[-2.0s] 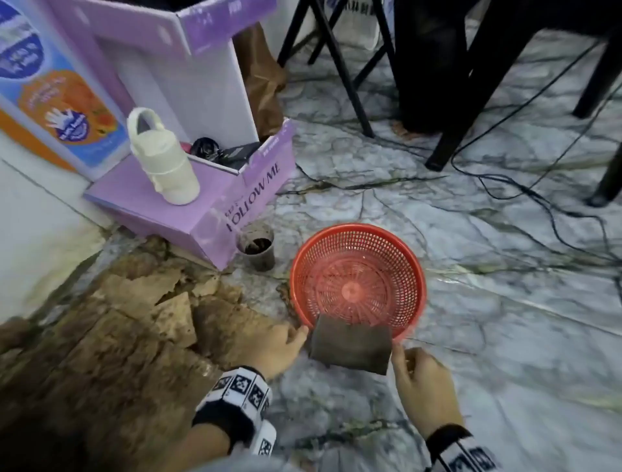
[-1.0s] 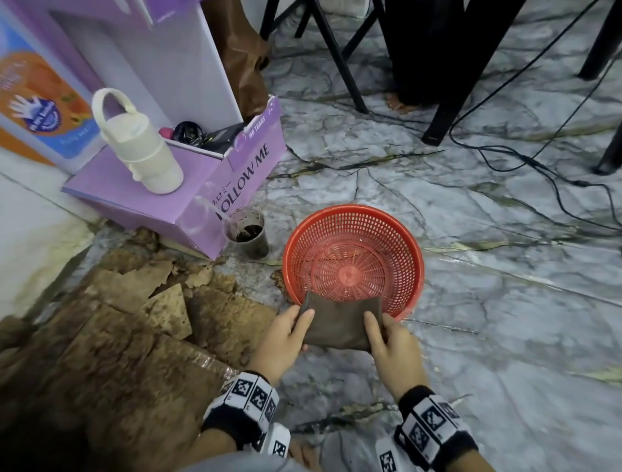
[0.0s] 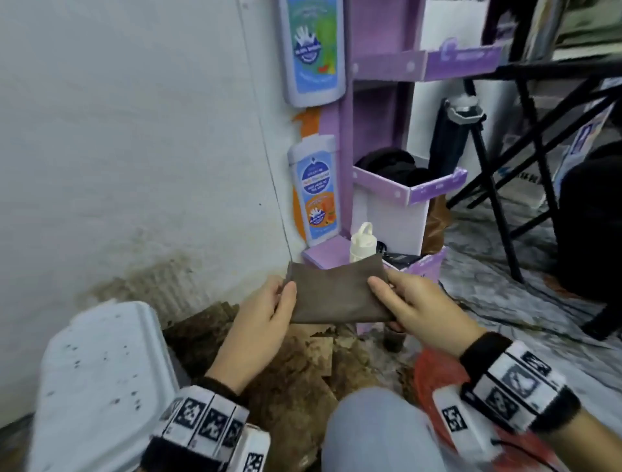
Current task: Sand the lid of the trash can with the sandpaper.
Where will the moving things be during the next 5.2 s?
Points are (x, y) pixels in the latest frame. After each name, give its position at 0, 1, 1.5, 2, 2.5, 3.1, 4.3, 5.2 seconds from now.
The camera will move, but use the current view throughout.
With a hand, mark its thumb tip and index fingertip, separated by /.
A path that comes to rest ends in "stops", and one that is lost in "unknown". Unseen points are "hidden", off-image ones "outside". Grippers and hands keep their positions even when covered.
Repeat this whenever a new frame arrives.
dark brown folded sandpaper: (337, 292) (116, 403) (106, 405) (106, 401) (112, 373) (108, 394) (112, 328) (108, 320)
left hand: (293, 285)/(289, 309) (87, 371)/(78, 379) (78, 370)/(80, 365) (76, 466)/(21, 421) (85, 465)/(16, 421) (86, 466)/(18, 416) (88, 470)/(16, 415) outside/(14, 418)
right hand: (369, 279)/(376, 298) (128, 420)/(152, 439) (75, 435)/(87, 433) (95, 415)/(106, 365) (103, 383)/(106, 344) (95, 407)/(102, 361) (102, 337)/(106, 311) (96, 327)/(100, 300)

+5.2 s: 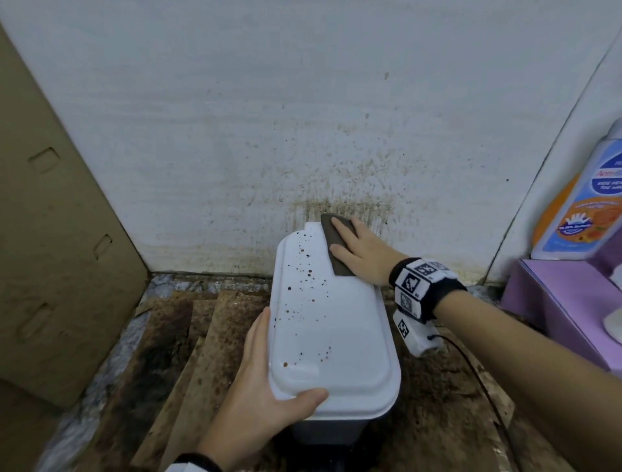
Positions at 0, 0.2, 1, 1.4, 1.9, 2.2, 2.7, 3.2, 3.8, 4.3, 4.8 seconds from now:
dark brown folded sandpaper: (338, 243) (343, 247) (373, 366) (358, 290) (355, 283) (358, 339) (307, 330) (285, 346) (308, 332) (306, 281) (306, 261)
left hand: (325, 403)/(271, 300) (325, 400)/(274, 301) (325, 401)/(270, 304) (325, 400)/(270, 303) (325, 398)/(270, 303) (325, 400)/(272, 304) (315, 415)/(262, 306) (305, 427)/(249, 300) (323, 340)/(294, 286) (322, 287)/(294, 252) (322, 269)/(302, 237)
right hand: (331, 246)/(335, 219) (334, 248)/(342, 221) (371, 391)/(372, 326) (351, 298)/(357, 260) (347, 294)/(348, 256) (346, 354)/(346, 299) (273, 351)/(288, 307) (294, 328)/(298, 285) (346, 371)/(365, 314) (345, 368)/(361, 315) (347, 373)/(362, 316)

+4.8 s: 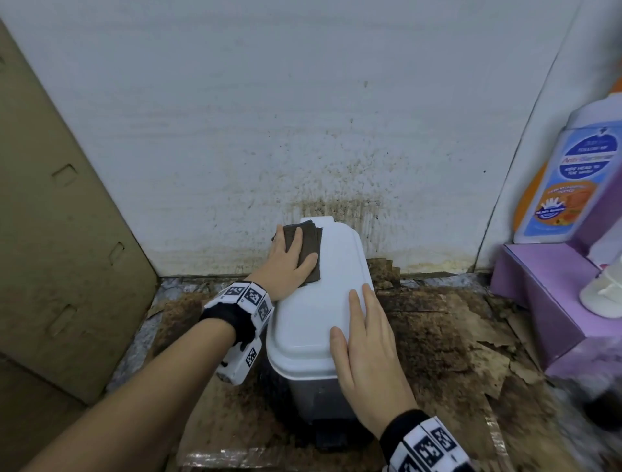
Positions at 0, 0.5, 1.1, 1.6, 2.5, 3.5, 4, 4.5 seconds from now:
dark brown folded sandpaper: (302, 250) (302, 265) (303, 266) (302, 257) (303, 237) (301, 244) (306, 229) (312, 247)
left hand: (316, 256)/(297, 230) (316, 272)/(295, 244) (317, 272)/(297, 243) (315, 262)/(296, 236) (316, 243)/(299, 220) (317, 249)/(297, 226) (323, 230)/(302, 217) (328, 254)/(317, 228)

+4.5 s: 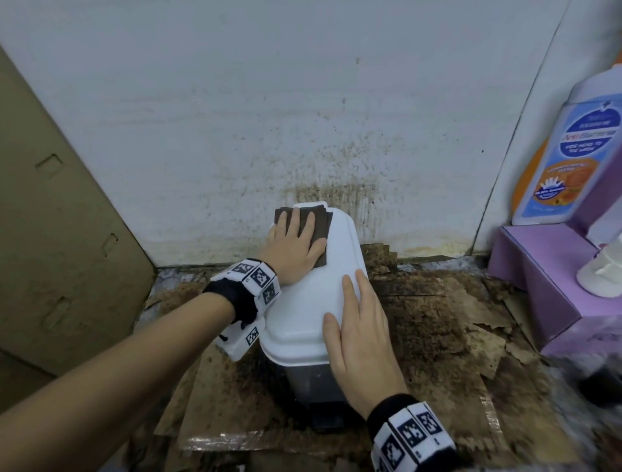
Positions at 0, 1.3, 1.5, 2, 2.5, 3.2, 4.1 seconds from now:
dark brown folded sandpaper: (304, 234) (295, 230) (295, 231) (294, 292) (306, 258) (310, 289) (336, 300)
left hand: (321, 240)/(309, 213) (309, 234)/(292, 210) (309, 236)/(292, 211) (311, 301)/(290, 259) (327, 262)/(311, 239) (322, 303)/(322, 262) (316, 278)/(311, 248)
right hand: (331, 316)/(344, 277) (332, 317)/(352, 273) (329, 317)/(351, 274) (333, 320)/(352, 277) (337, 318)/(355, 274) (337, 321)/(354, 276) (355, 280)/(353, 252)

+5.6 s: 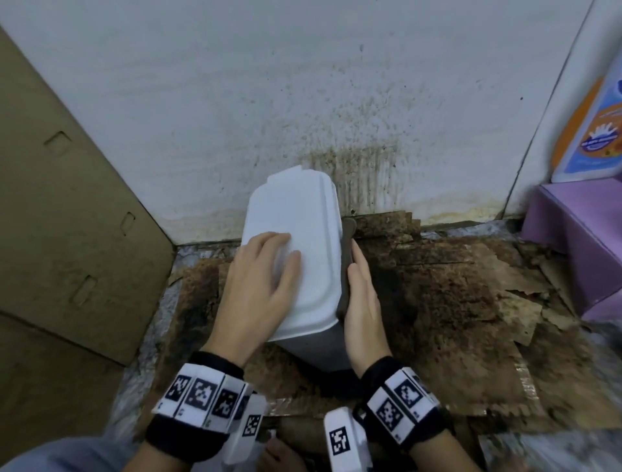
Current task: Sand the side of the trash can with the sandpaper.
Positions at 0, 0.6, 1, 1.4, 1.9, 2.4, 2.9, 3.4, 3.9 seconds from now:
dark brown folded sandpaper: (347, 268) (304, 286) (347, 314) (296, 289) (348, 316) (333, 303) (293, 292) (346, 316) (283, 282)
gray trash can with white lid: (299, 268) (284, 275) (277, 275) (280, 272) (275, 274) (278, 273) (273, 273) stops
left hand: (294, 254)/(292, 234) (255, 262)/(243, 228) (249, 265)/(235, 231) (252, 265)/(238, 228) (246, 266)/(236, 230) (247, 265)/(239, 228) (239, 268)/(231, 232) (232, 269)/(225, 235) (240, 266)/(232, 231)
right hand: (354, 261)/(353, 234) (308, 289)/(309, 262) (348, 319)/(352, 300) (299, 292)/(302, 262) (351, 318)/(354, 298) (332, 302)/(339, 284) (297, 298)/(300, 268) (347, 322)/(351, 300) (282, 283)/(286, 253)

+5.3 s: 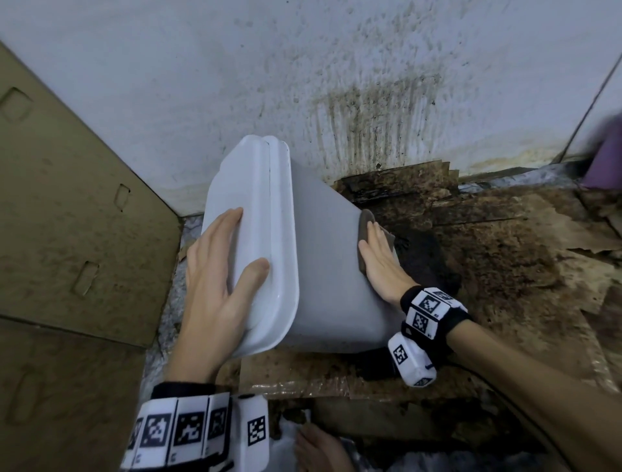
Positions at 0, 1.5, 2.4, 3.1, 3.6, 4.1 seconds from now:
dark brown folded sandpaper: (369, 240) (363, 271) (351, 283) (347, 284) (346, 290) (394, 304)
left hand: (257, 261)/(242, 210) (249, 266)/(236, 212) (242, 267)/(227, 213) (254, 255)/(239, 205) stops
right hand: (364, 242)/(370, 223) (358, 273)/(364, 246) (356, 291)/(353, 256) (354, 290)/(350, 252) (358, 296)/(349, 260) (398, 309)/(397, 281)

